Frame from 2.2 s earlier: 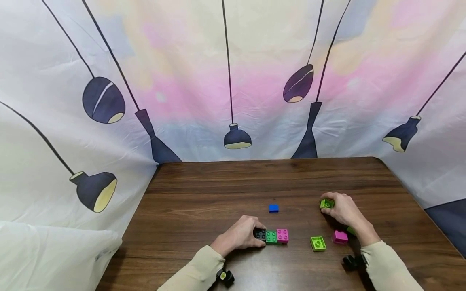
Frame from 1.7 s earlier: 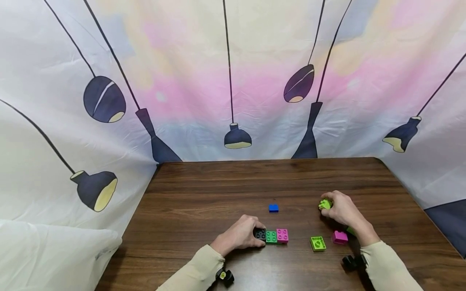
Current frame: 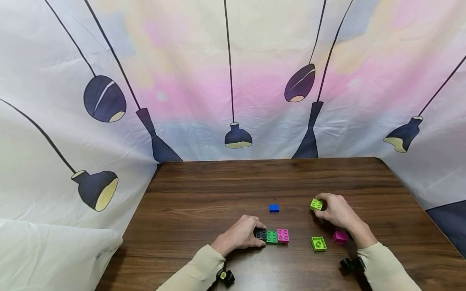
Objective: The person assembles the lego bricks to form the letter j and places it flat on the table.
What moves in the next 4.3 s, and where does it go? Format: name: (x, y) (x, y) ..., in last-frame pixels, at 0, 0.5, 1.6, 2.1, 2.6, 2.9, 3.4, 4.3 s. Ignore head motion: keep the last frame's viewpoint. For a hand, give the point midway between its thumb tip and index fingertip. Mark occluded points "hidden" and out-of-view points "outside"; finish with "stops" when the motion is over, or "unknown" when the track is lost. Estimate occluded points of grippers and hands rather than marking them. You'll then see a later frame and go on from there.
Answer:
lime green lego brick: (317, 205) (311, 204) (297, 209) (292, 213) (289, 217) (287, 219) (284, 222) (280, 228)
right hand: (310, 206) (304, 206) (290, 211) (285, 216) (280, 220) (278, 222) (275, 226) (271, 232)

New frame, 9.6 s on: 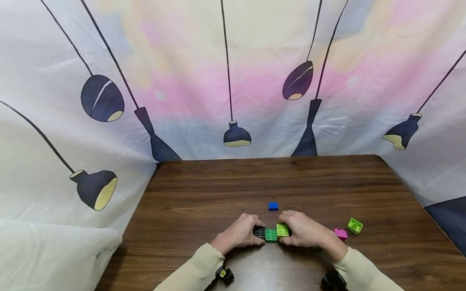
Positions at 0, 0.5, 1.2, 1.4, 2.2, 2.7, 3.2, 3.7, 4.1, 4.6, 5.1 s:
right hand: (275, 235) (273, 236) (284, 227) (288, 225) (299, 222) (304, 222) (308, 223) (310, 228) (307, 237) (306, 244) (306, 245)

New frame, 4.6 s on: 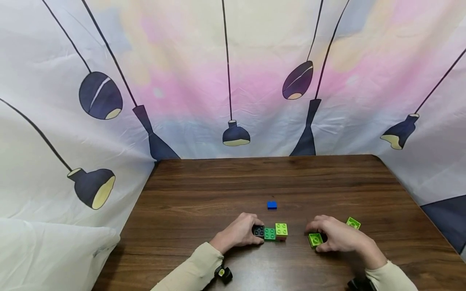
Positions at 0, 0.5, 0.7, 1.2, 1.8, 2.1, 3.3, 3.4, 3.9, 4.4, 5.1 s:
lime green lego brick: (315, 240) (316, 240) (315, 240) (315, 232) (310, 234) (309, 233) (312, 233) (311, 233) (310, 231) (308, 228) (305, 224)
right hand: (305, 243) (304, 244) (303, 245) (304, 237) (304, 235) (302, 236) (303, 237) (302, 237) (302, 233) (300, 229) (296, 226)

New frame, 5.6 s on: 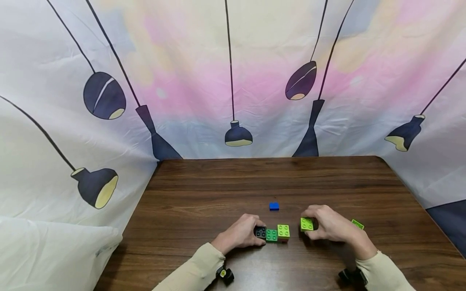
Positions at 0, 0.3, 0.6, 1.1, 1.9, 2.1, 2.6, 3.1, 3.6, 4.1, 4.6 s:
lime green lego brick: (307, 225) (306, 221) (305, 219) (303, 218) (298, 217) (297, 216) (294, 216) (291, 217) (288, 217) (286, 217) (284, 219)
right hand: (297, 226) (297, 224) (296, 222) (294, 220) (289, 219) (288, 219) (285, 218) (281, 220) (278, 220) stops

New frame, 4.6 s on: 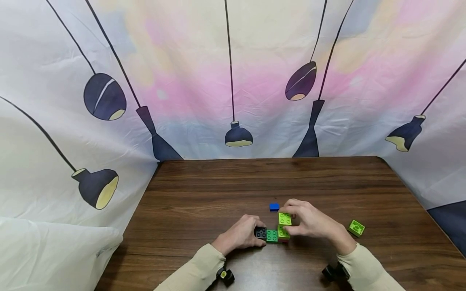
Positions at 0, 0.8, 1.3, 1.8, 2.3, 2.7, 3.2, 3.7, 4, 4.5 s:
lime green lego brick: (285, 219) (284, 221) (284, 224) (284, 226) stops
right hand: (275, 222) (274, 224) (275, 227) (275, 229) (274, 231) stops

